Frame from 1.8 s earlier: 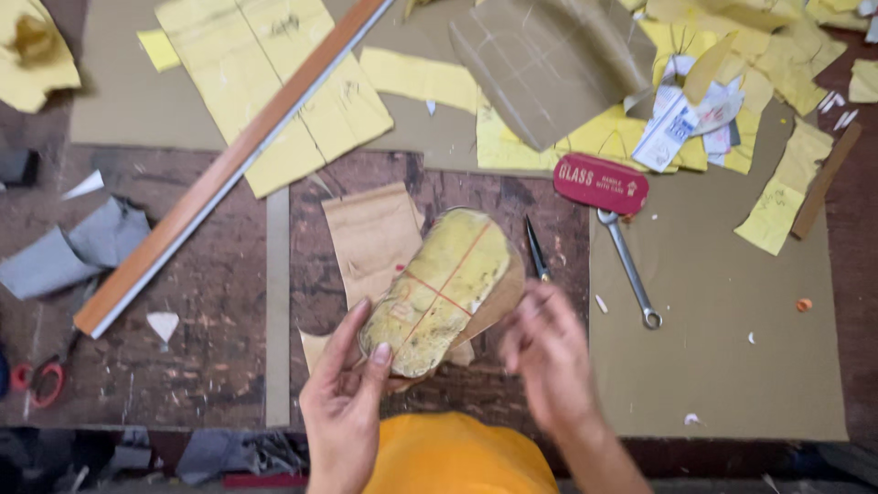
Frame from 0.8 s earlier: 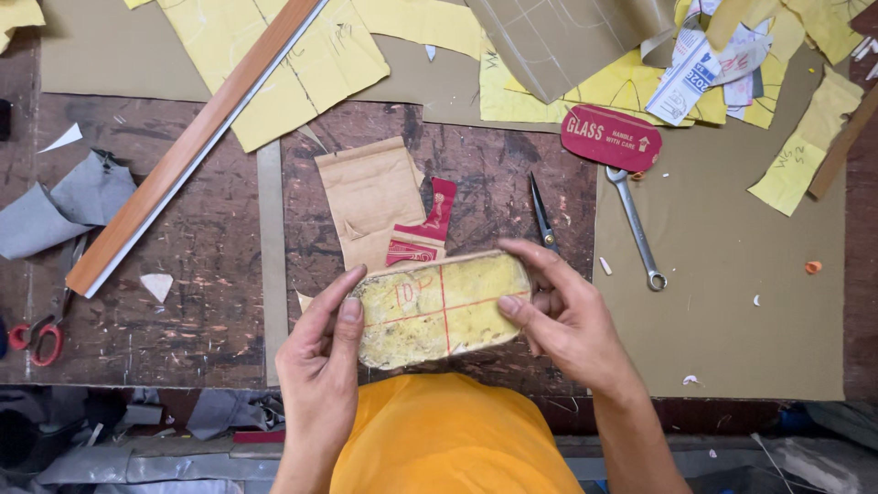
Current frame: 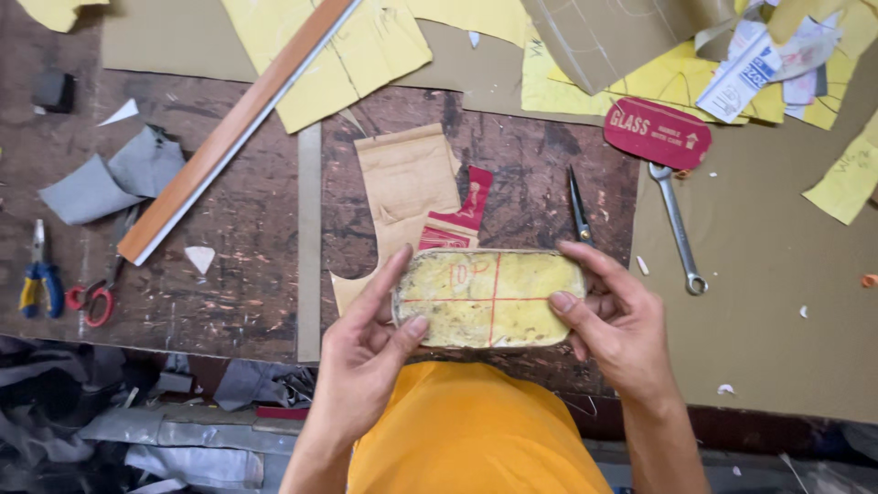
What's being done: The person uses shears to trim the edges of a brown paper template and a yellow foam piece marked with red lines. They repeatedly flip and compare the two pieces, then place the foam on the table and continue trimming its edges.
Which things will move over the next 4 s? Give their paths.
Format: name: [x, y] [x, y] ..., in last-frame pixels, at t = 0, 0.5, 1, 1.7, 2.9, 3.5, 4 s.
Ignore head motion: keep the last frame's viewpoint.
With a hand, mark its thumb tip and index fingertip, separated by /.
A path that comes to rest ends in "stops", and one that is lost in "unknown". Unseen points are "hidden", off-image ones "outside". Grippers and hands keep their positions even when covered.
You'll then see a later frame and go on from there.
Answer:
yellow foam piece with red lines: [491, 299] [495, 308] [494, 306] [488, 303] [496, 304] [495, 309] [493, 322]
left hand: [423, 324]/[401, 252] [423, 323]/[413, 258] [436, 326]/[419, 265] [435, 325]/[401, 256] [435, 318]/[411, 256] [431, 326]/[409, 261] [419, 332]/[401, 272]
right hand: [558, 298]/[564, 247] [563, 312]/[573, 261] [560, 317]/[570, 264] [565, 367]/[578, 262] [579, 377]/[587, 269] [586, 357]/[586, 278] [596, 367]/[610, 292]

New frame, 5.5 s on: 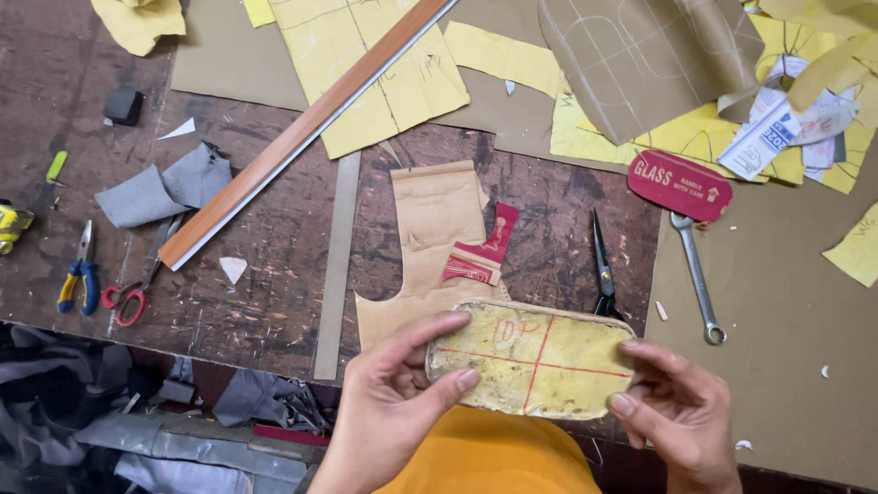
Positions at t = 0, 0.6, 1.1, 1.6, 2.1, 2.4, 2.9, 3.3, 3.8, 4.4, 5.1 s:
yellow foam piece with red lines: [532, 362] [532, 369] [558, 405] [539, 361] [520, 344] [520, 341] [509, 348] [474, 318] [470, 318] [482, 316] [517, 353]
left hand: [468, 380]/[462, 320] [468, 383]/[460, 328] [492, 403]/[496, 355] [479, 371]/[469, 318] [489, 373]/[464, 301] [489, 371]/[469, 300] [488, 363]/[472, 307] [456, 341]/[427, 283] [456, 340]/[421, 285] [470, 344]/[429, 297] [494, 375]/[477, 309]
right hand: [621, 403]/[626, 348] [635, 395]/[643, 344] [570, 360]/[566, 348] [561, 319]/[558, 315] [554, 308]/[551, 302] [552, 307]/[549, 303] [542, 316]/[534, 305] [559, 352]/[550, 349] [560, 341]/[548, 335] [560, 348]/[554, 346] [591, 356]/[580, 325]

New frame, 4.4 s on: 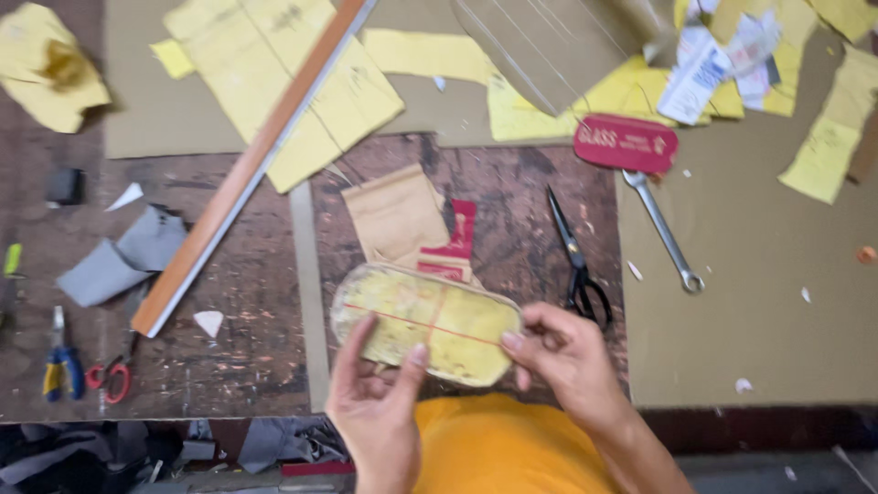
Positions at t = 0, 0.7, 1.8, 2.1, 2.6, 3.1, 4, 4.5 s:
yellow foam piece with red lines: [428, 325] [463, 355] [477, 434] [476, 437] [475, 437] [460, 398] [438, 355] [428, 349]
left hand: [419, 356]/[372, 317] [443, 382]/[416, 321] [427, 388]/[416, 362] [428, 395]/[416, 372] [430, 384]/[420, 353] [463, 410]/[440, 328] [451, 382]/[408, 293] [443, 376]/[390, 294]
right hand: [509, 342]/[504, 341] [534, 345]/[522, 316] [528, 368]/[520, 345] [529, 379]/[519, 353] [515, 356]/[508, 334] [505, 320]/[486, 309] [494, 345]/[488, 337] [490, 386]/[489, 341]

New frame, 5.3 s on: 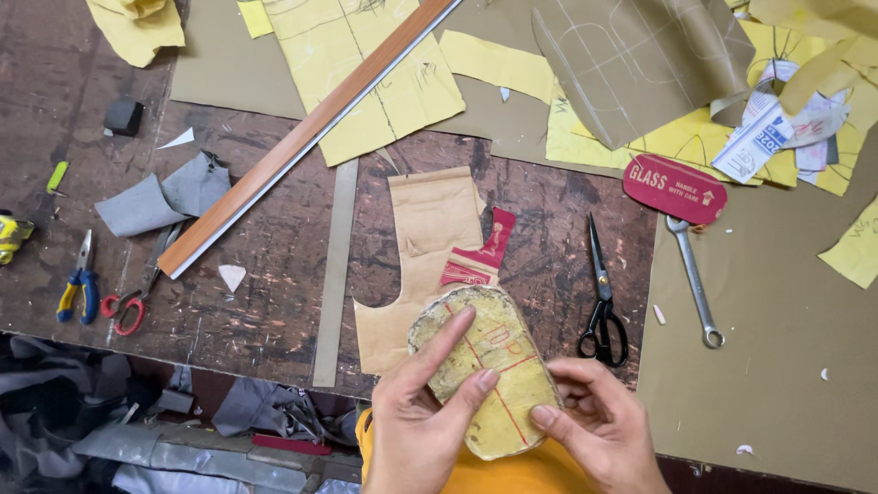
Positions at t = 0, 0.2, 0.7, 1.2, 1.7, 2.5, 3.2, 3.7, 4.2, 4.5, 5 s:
yellow foam piece with red lines: [486, 372] [480, 370] [452, 348] [481, 356] [504, 366] [549, 300] [464, 327] [500, 279] [301, 340] [327, 321] [368, 311]
left hand: [491, 378]/[469, 315] [484, 371]/[460, 308] [454, 349]/[407, 288] [450, 348]/[405, 291] [445, 358]/[404, 298] [478, 317]/[468, 283] [498, 403]/[488, 333] [494, 373]/[465, 309] [370, 364]/[301, 303] [398, 352]/[323, 290] [431, 337]/[355, 274]
right hand: [542, 413]/[548, 371] [533, 409]/[535, 368] [533, 419]/[532, 388] [541, 402]/[544, 367] [563, 400]/[566, 362] [548, 307]/[559, 270] unknown

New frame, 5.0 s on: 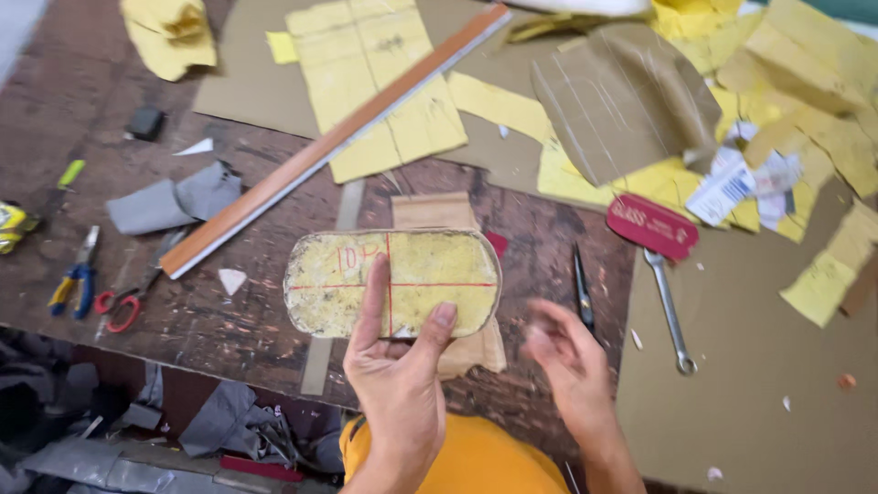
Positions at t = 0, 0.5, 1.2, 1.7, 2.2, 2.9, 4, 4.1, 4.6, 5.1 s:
yellow foam piece with red lines: [392, 285] [465, 302] [476, 339] [472, 336] [469, 336] [516, 340] [483, 313] [485, 312] [499, 338] [492, 360]
left hand: [447, 311]/[383, 255] [450, 318]/[417, 272] [428, 340]/[424, 306] [419, 336]/[418, 304] [411, 330]/[413, 302] [442, 362]/[447, 310] [426, 347]/[418, 289] [425, 349]/[417, 289] [422, 373]/[414, 313] [452, 378]/[453, 294]
right hand: [538, 338]/[542, 309] [543, 331]/[545, 317] [568, 358]/[569, 335] [565, 360]/[567, 333] [563, 362]/[565, 342] [599, 375]/[603, 353] [573, 355]/[566, 335] [573, 363]/[567, 338] [562, 396]/[576, 367] [537, 423]/[544, 392]

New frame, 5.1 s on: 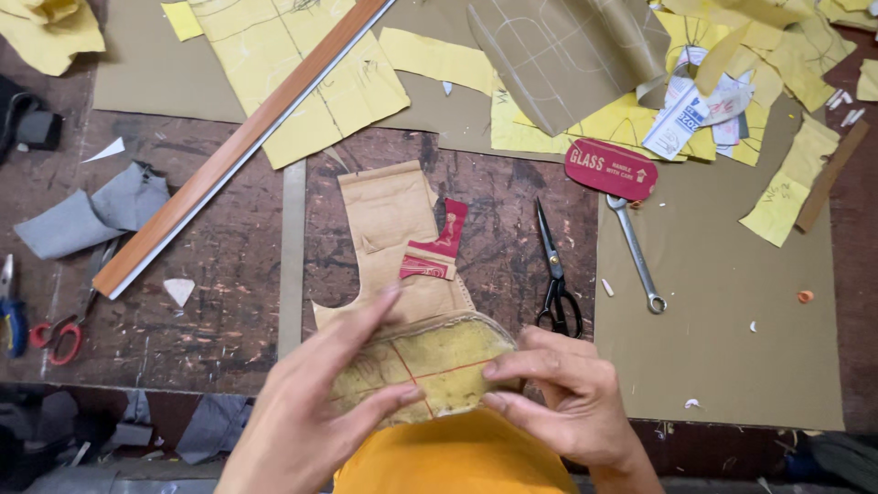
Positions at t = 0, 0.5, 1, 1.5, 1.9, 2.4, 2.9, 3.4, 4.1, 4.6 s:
yellow foam piece with red lines: [418, 373] [453, 368] [518, 266] [507, 273] stops
brown oval paper template: hidden hidden [438, 324] [463, 326] [445, 301] [433, 377] [385, 308] [375, 310] [354, 271] [364, 278]
black shears: [554, 265] [554, 265] [554, 265] [554, 265] [554, 265] [554, 265] [554, 265] [561, 268] [530, 281] [487, 298]
left hand: [400, 379]/[384, 292] [422, 405]/[405, 297] [420, 390]/[396, 298] [408, 367]/[390, 277] [425, 352]/[405, 296] [434, 363]/[412, 297] [411, 344]/[374, 292] [400, 337]/[369, 287] [396, 305]/[341, 255] [409, 309]/[362, 252]
right hand: [496, 399]/[498, 370] [523, 325]/[523, 292] [555, 278]/[556, 274] [528, 288]/[508, 276] [514, 303]/[502, 292] [484, 334]/[469, 324] [483, 318]/[464, 318] [553, 331]/[572, 300] [546, 327]/[514, 322] [491, 356]/[469, 350]

